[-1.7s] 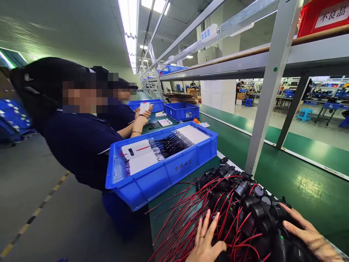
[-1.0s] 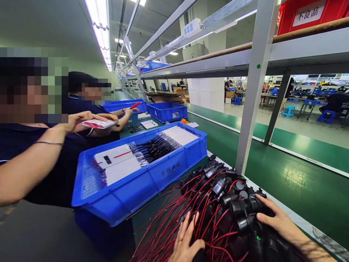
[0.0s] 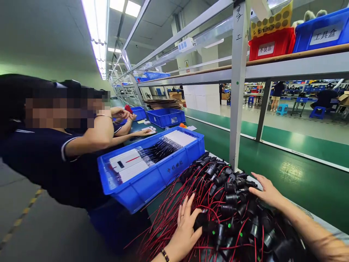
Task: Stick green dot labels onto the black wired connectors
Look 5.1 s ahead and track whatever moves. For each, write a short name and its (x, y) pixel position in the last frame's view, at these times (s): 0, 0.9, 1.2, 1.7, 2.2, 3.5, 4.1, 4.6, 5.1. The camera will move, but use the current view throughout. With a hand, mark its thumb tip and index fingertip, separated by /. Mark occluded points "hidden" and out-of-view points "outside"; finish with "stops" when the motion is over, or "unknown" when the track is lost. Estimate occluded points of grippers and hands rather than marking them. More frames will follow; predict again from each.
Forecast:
pile of black connectors with red wires: (224, 204) (241, 223) (245, 222) (242, 214) (246, 224) (246, 218) (250, 216) stops
black wired connector: hidden hidden hidden hidden hidden (256, 192) outside outside outside
left hand: (197, 224)/(202, 216) (223, 241)/(218, 237) outside (254, 252)/(252, 248) outside/(239, 260) (256, 197)/(256, 197) unknown

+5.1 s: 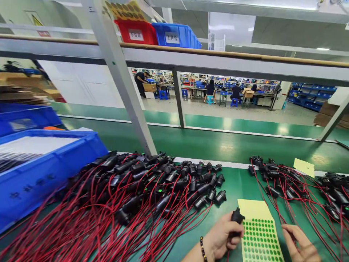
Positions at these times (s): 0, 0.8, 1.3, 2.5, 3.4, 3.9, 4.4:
left hand: (242, 234)/(240, 223) (242, 232)/(242, 222) (242, 231)/(242, 222) (244, 222)/(236, 214) (244, 221)/(237, 216) (245, 222)/(236, 215) (243, 226)/(237, 216)
right hand: (285, 233)/(280, 230) (256, 220)/(254, 227) (255, 219)/(252, 225) (241, 216)/(242, 223) stops

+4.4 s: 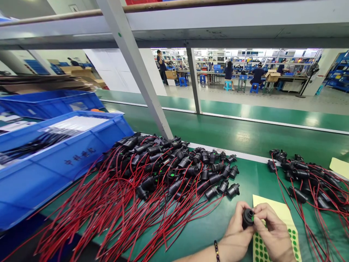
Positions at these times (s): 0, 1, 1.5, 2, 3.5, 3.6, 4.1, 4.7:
black wired connector: (248, 218) (246, 216) (246, 218) (225, 182) hidden hidden hidden hidden
black wired connector: hidden hidden hidden hidden (259, 225) (255, 220) (253, 222) (249, 207)
left hand: (257, 227)/(251, 215) (253, 225)/(248, 213) (248, 231)/(248, 217) (224, 190)/(229, 179) (267, 228)/(266, 225) (263, 219)/(261, 220) (265, 223)/(260, 221) (254, 219)/(253, 202)
right hand: (255, 218)/(254, 225) (255, 225)/(249, 222) (254, 226)/(248, 224) (258, 220)/(252, 212) (265, 235)/(266, 222) (273, 229)/(272, 225) (277, 219)/(271, 224) (265, 201)/(266, 207)

